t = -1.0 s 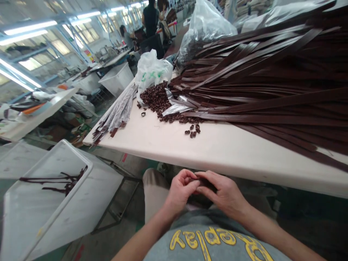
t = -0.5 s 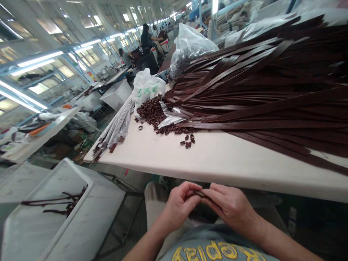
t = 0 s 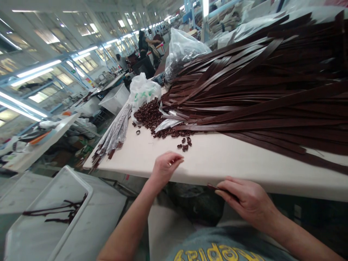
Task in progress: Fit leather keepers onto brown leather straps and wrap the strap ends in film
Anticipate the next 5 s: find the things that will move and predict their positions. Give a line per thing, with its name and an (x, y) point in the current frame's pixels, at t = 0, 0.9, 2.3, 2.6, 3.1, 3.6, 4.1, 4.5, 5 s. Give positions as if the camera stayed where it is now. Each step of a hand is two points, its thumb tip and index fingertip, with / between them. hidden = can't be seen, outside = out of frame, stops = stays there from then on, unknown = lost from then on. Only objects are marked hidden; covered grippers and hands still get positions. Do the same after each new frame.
brown leather strap with film sleeve: (223, 191) (206, 182) (202, 197) (201, 199) (201, 197) (196, 198) (258, 168) (271, 196) (238, 188)
small brown leather keeper: (180, 146) (188, 179) (187, 192) (187, 194) (189, 193) hidden hidden hidden hidden
left hand: (184, 163)/(186, 160) (188, 181)/(187, 174) (187, 193)/(186, 188) (188, 197)/(187, 191) (190, 197)/(188, 190) (195, 201)/(193, 194) (244, 220)/(242, 198) (224, 223)/(219, 223) (195, 151)/(206, 160)
right hand: (217, 190)/(218, 194) (204, 182)/(202, 187) (205, 203)/(202, 197) (205, 203)/(205, 203) (206, 205)/(208, 200) (202, 210)/(202, 210) unknown

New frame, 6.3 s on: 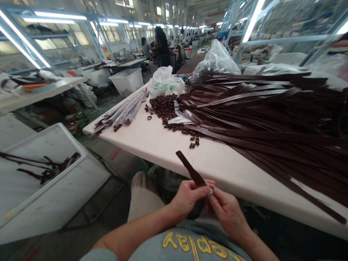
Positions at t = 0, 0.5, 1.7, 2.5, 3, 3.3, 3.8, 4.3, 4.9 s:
brown leather strap with film sleeve: (201, 184) (201, 195) (200, 194) (232, 194) (236, 191) (223, 183) (223, 187) (221, 193) (211, 196)
small brown leather keeper: hidden hidden (192, 146) (192, 146) (195, 146) (202, 167) (208, 178) (207, 184) (201, 188)
left hand: (212, 188)/(214, 184) (189, 175)/(184, 179) (195, 190)/(195, 197) (193, 153)/(194, 149) (194, 147)/(195, 145) (206, 169)/(206, 162) (210, 181)/(208, 173) (210, 192)/(205, 182) (202, 192)/(198, 186)
right hand: (206, 191)/(206, 202) (209, 202)/(206, 208) (199, 196)/(197, 195) (226, 193)/(223, 194) (230, 189)/(228, 191) (217, 181)/(217, 186) (218, 185)/(217, 189) (220, 192)/(216, 194) (211, 200)/(207, 193)

